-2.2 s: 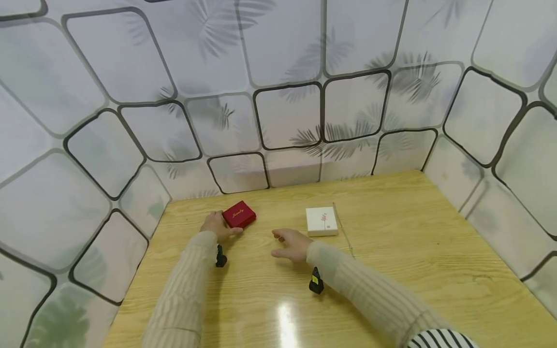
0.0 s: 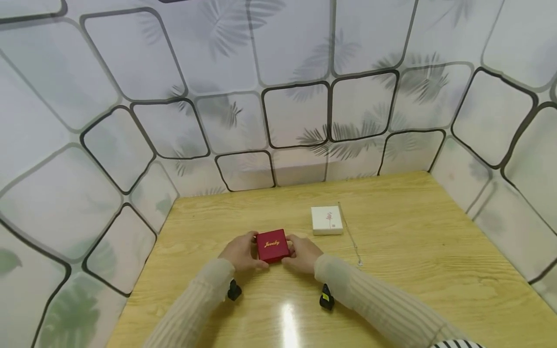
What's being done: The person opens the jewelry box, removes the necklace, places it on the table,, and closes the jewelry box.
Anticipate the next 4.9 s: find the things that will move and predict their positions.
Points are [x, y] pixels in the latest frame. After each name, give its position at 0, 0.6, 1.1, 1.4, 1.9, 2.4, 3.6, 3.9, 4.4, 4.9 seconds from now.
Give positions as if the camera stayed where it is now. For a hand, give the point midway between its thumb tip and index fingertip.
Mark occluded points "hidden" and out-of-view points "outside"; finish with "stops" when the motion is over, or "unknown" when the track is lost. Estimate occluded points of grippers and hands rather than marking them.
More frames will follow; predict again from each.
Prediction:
red jewelry box lid: [272, 245] [282, 255] [293, 262] [301, 266] [308, 267] [314, 269] stops
red jewelry box base: [273, 250] [283, 261] [294, 268] [302, 271] [309, 273] [315, 275] stops
left hand: [264, 248] [273, 259] [284, 266] [290, 269] [298, 270] [308, 270] [315, 272] stops
right hand: [282, 249] [292, 257] [304, 260] [311, 263] [317, 267] [323, 269] [326, 270] stops

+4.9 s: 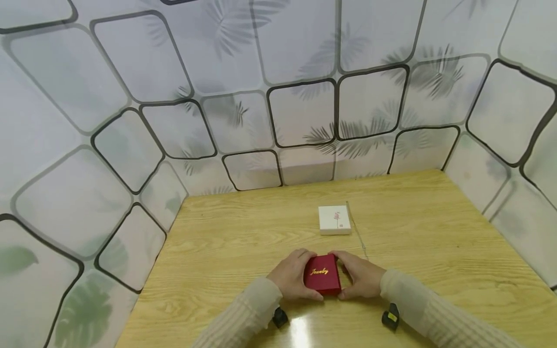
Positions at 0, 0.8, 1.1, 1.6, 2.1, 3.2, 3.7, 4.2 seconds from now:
red jewelry box lid: [321, 272] [319, 268] [319, 268] [318, 266] [300, 258] [259, 260] [243, 264] [225, 267]
left hand: [320, 274] [318, 271] [318, 271] [315, 267] [297, 259] [258, 260] [242, 266] [225, 268]

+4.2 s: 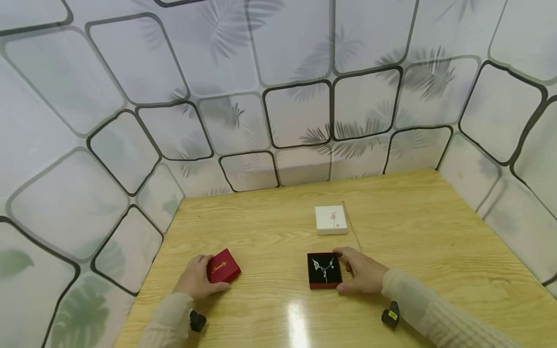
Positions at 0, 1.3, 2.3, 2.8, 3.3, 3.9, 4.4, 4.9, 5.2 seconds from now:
left hand: [223, 269] [243, 260] [298, 267] [310, 269] stops
right hand: [334, 268] [334, 267] [330, 267] [327, 269] [327, 269] [327, 268] [326, 266] [319, 262] [314, 268]

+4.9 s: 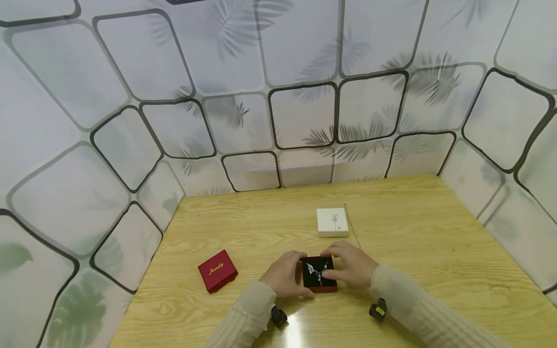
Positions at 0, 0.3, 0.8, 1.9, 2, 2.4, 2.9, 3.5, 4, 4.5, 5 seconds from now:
right hand: [320, 264] [316, 270] [316, 275] [319, 272] [319, 271] [320, 268] [319, 267] [320, 267] [320, 267] [322, 260] [324, 255]

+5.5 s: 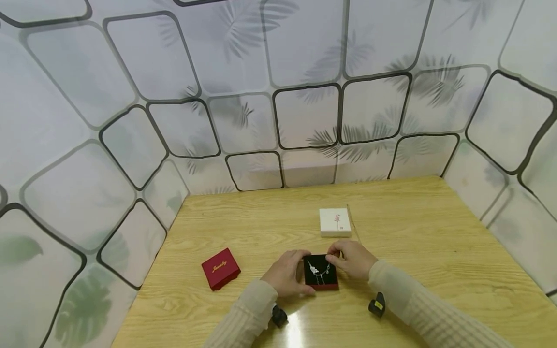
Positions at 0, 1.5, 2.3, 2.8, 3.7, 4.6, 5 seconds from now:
black foam insert: [320, 271] [320, 253] stops
silver pendant necklace: [319, 272] [319, 255] [317, 254] [315, 253] [313, 251] [317, 249] [319, 248]
left hand: [313, 270] [309, 252] stops
right hand: [326, 258] [328, 240] [328, 236] [321, 246] [315, 253] [317, 247] [321, 243]

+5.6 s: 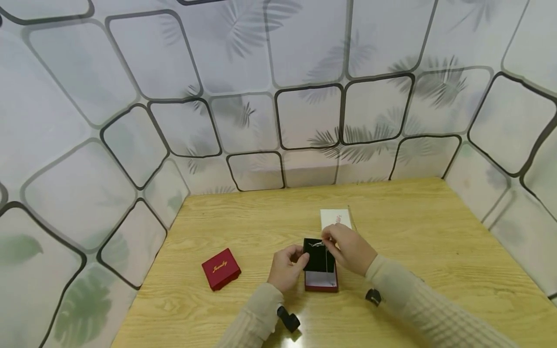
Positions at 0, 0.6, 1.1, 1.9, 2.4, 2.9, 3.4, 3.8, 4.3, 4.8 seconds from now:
silver pendant necklace: [322, 246] [325, 238] [328, 233] [329, 228] [333, 226] [334, 227] [335, 233] [336, 231] [337, 226] [336, 222]
right hand: [323, 240] [323, 231] [327, 227] [330, 221] [335, 220] [336, 221] [335, 229] [338, 230] [339, 223] [338, 215]

